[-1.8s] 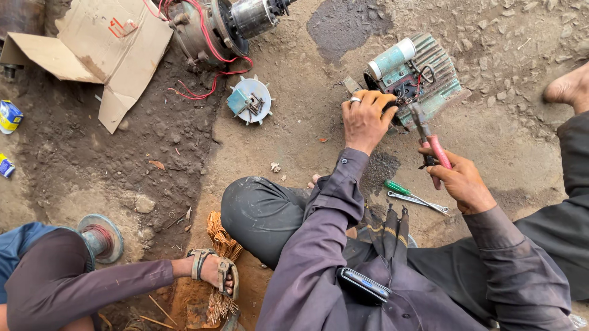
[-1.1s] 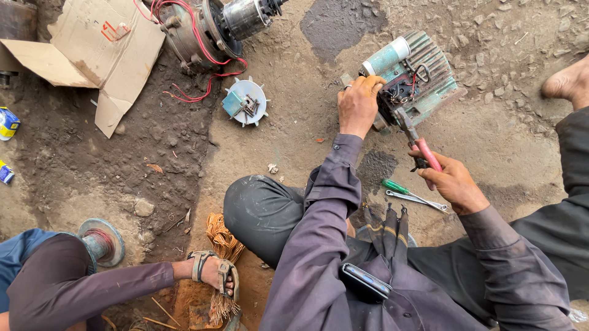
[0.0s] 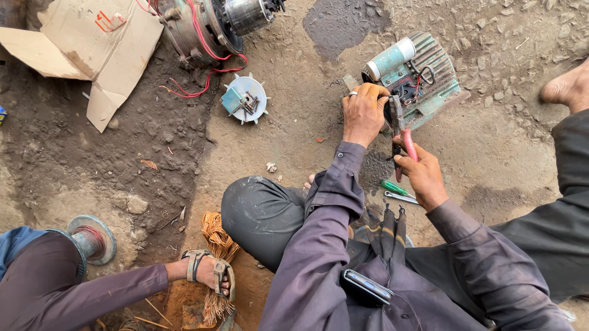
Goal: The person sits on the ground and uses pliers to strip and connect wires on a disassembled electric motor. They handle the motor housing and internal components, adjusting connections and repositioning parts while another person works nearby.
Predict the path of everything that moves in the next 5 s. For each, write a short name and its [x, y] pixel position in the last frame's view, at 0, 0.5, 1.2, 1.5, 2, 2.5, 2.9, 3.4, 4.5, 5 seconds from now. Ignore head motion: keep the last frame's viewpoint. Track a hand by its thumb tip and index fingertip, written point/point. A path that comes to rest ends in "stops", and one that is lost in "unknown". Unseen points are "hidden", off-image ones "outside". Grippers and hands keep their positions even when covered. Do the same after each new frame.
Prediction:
pink-handled pliers: [400, 135] [397, 137] [392, 127] [394, 133] [434, 136] [445, 89] [444, 89] [472, 123] [440, 139] [443, 135]
left hand: [387, 99]/[385, 95] [385, 101]/[382, 98] [383, 105]/[379, 98] [385, 102]/[380, 98] [389, 100]/[386, 97] [398, 104]/[396, 100] [399, 100]/[399, 98] [403, 105]/[396, 100] [373, 98]/[371, 95] [375, 114]/[372, 104]
right hand: [397, 158]/[394, 140] [393, 159]/[394, 140] [401, 156]/[405, 147] [391, 159]/[386, 140] [436, 165]/[434, 142] [441, 105]/[458, 87] [456, 102]/[472, 92] [496, 146]/[483, 126] [454, 170]/[450, 146] [459, 165]/[455, 144]

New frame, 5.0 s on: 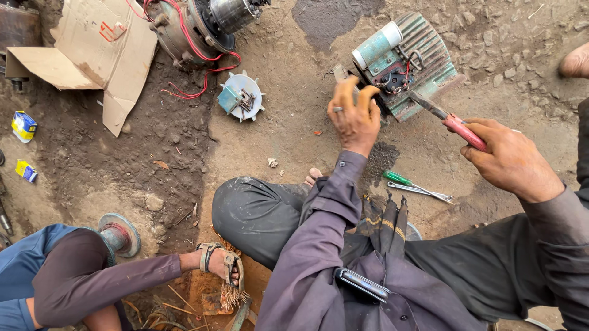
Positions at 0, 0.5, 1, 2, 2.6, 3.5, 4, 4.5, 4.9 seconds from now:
pink-handled pliers: [448, 120] [446, 119] [458, 112] [448, 113] [407, 115] [398, 120] [416, 115] [422, 109] [425, 106]
left hand: [375, 101]/[372, 90] [392, 98]/[384, 92] [368, 90]/[364, 82] [387, 79]/[378, 82] [375, 77]/[367, 74] [370, 82]/[367, 79] [380, 80]/[374, 81] [381, 82]/[377, 85] [383, 84]/[379, 87]
right hand: [465, 151]/[462, 128] [464, 152]/[459, 125] [471, 147]/[469, 120] [464, 148]/[462, 122] [419, 140]/[402, 121] [410, 149]/[398, 134] [434, 145]/[420, 132] [440, 129]/[424, 115] [451, 125]/[428, 102]

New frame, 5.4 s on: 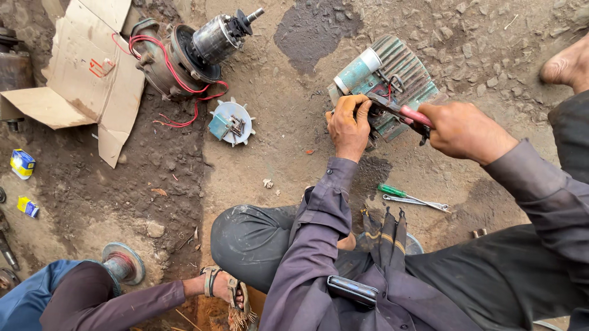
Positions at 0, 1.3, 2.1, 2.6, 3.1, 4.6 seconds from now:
pink-handled pliers: [405, 115] [396, 119] [400, 113] [404, 114] [404, 110] [467, 133]
left hand: [369, 100]/[365, 101] [371, 102]/[365, 99] [373, 102]/[366, 101] [376, 96]/[370, 97] [377, 99]/[373, 96] [360, 102]/[353, 101]
right hand: [426, 122]/[419, 111] [409, 135]/[410, 123] [415, 135]/[430, 126] [408, 138]/[410, 123] [413, 132]/[404, 110] [460, 144]/[448, 143]

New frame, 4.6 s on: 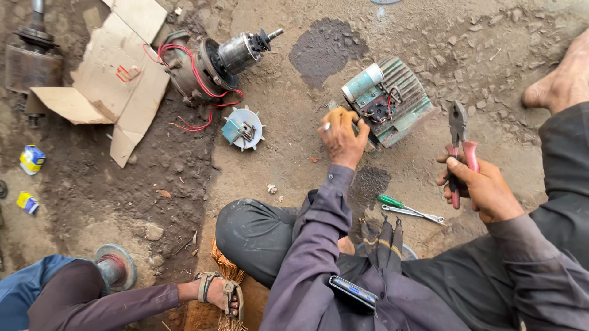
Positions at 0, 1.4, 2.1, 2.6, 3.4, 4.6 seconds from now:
pink-handled pliers: [459, 152] [404, 164] [411, 160] [392, 157] [388, 154] [376, 145]
left hand: [362, 120]/[356, 119] [375, 127]/[368, 128] [361, 118]/[359, 118] [369, 128]/[368, 123] [369, 126]/[367, 121] [347, 126]/[350, 115]
right hand: [453, 161]/[442, 161] [405, 179]/[403, 174] [411, 174]/[408, 165] [396, 175]/[395, 159] [390, 173]/[385, 157] [371, 166]/[364, 138]

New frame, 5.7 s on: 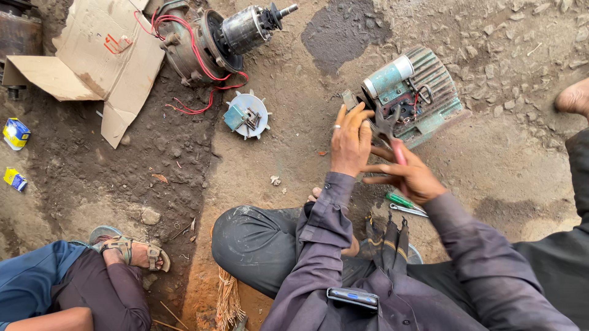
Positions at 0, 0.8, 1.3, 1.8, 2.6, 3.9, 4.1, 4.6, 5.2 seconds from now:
pink-handled pliers: [392, 143] [419, 156] [434, 131] [429, 139] [435, 140] [463, 155] [461, 155] [459, 162] [462, 165]
round metal motor end cover: [354, 106] [364, 119] [373, 121] [378, 123] [380, 122] [356, 90] [360, 93] [367, 101] [364, 100]
left hand: [368, 122]/[372, 114] [413, 153]/[397, 149] [421, 135]/[423, 133] [422, 148]/[427, 149] [423, 150]/[427, 166] [373, 109]/[362, 88] [374, 103]/[366, 96] [380, 108]/[375, 106] [368, 101]/[367, 102]
right hand: [383, 165]/[381, 135] [443, 171]/[418, 150] [456, 138]/[434, 125] [452, 151]/[433, 140] [442, 164]/[457, 171] [452, 167]/[446, 171] [452, 169]/[446, 171] [454, 175]/[450, 161] [457, 177]/[452, 162]

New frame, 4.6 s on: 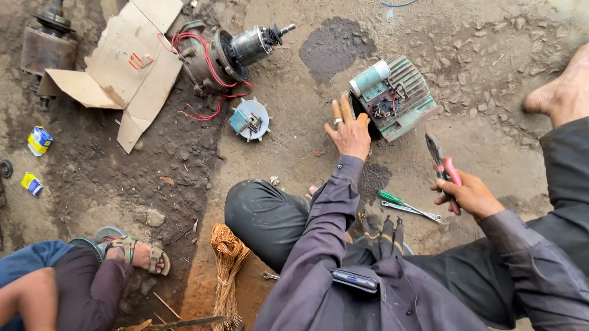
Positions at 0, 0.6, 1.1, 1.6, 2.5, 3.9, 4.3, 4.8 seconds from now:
pink-handled pliers: [444, 169] [446, 171] [437, 169] [438, 172] [439, 173] [440, 178] [444, 183] [455, 194]
round metal motor end cover: [356, 115] [355, 115] [353, 121] [353, 124] [339, 147] [323, 136] [305, 134] [305, 134]
left hand: [368, 121]/[363, 119] [357, 115]/[357, 116] [359, 128]/[353, 126] [365, 124]/[359, 121] [320, 141]/[313, 132] [315, 138]/[315, 142] [270, 133]/[258, 137] [247, 132]/[232, 112]
right hand: [440, 181]/[436, 170] [442, 182]/[437, 170] [436, 185]/[432, 176] [438, 187]/[435, 178] [438, 187]/[434, 176] [442, 194]/[441, 176] [448, 200]/[446, 185] [457, 208]/[455, 192]

